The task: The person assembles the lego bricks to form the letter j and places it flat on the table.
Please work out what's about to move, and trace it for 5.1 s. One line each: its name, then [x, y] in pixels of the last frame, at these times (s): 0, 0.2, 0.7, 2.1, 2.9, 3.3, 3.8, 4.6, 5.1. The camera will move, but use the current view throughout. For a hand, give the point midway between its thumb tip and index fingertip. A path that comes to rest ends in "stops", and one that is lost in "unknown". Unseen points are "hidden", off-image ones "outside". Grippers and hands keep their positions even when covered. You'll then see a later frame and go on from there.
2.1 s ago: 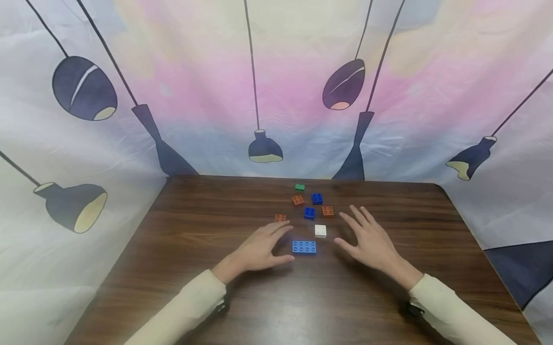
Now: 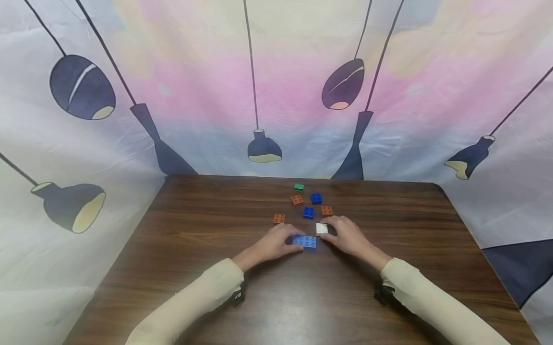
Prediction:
left hand: [298, 242] [298, 241] [298, 241] [298, 242] [298, 241] [298, 242] [298, 242] [298, 241] [287, 223]
right hand: [314, 230] [315, 228] [315, 229] [308, 239] [308, 240] [308, 241] stops

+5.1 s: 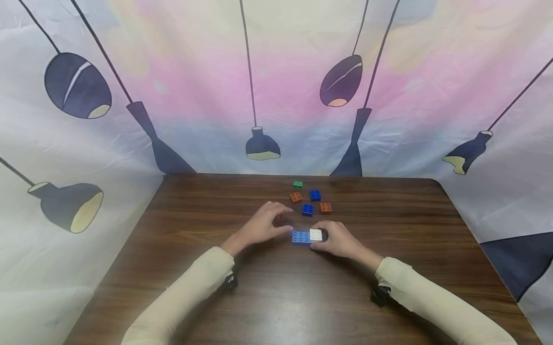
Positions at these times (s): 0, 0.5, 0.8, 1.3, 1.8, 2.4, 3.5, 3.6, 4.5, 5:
orange square lego brick: [279, 216] [279, 216] [279, 216] [278, 216] [278, 216] [283, 220] [292, 234] stops
left hand: [286, 221] [278, 217] [276, 217] [274, 217] [273, 217] [279, 221] [288, 236] stops

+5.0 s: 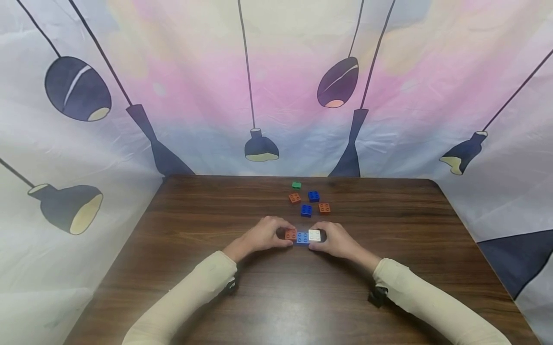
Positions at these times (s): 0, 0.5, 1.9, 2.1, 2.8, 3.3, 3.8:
left hand: [287, 237] [291, 237] [305, 240] stops
right hand: [302, 240] [302, 240] [319, 211] stops

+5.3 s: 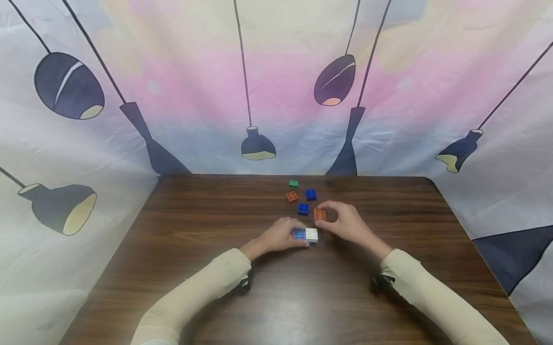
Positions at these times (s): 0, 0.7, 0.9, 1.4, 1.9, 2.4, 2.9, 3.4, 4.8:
orange square lego brick: [320, 215] [314, 226] [313, 227] stops
right hand: [309, 216] [304, 228] [303, 229] [303, 232] [303, 233] [303, 233] [302, 233] [305, 223] [299, 208]

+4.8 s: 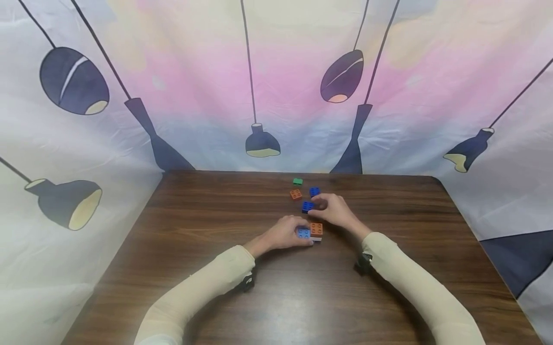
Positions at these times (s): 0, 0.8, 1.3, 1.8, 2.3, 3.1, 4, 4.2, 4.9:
dark blue square lego brick: [308, 207] [309, 206] [313, 206] [316, 205] [316, 209] [318, 221] stops
right hand: [303, 206] [301, 207] [306, 205] [307, 204] [308, 208] [309, 222] stops

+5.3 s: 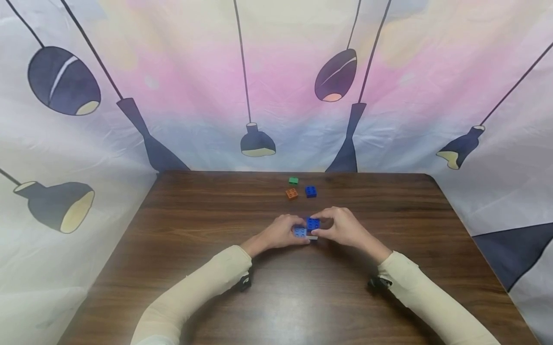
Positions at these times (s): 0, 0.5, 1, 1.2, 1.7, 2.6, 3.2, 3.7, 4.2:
right hand: [304, 226] [304, 227] [304, 227] [305, 224] [309, 211] [306, 192] stops

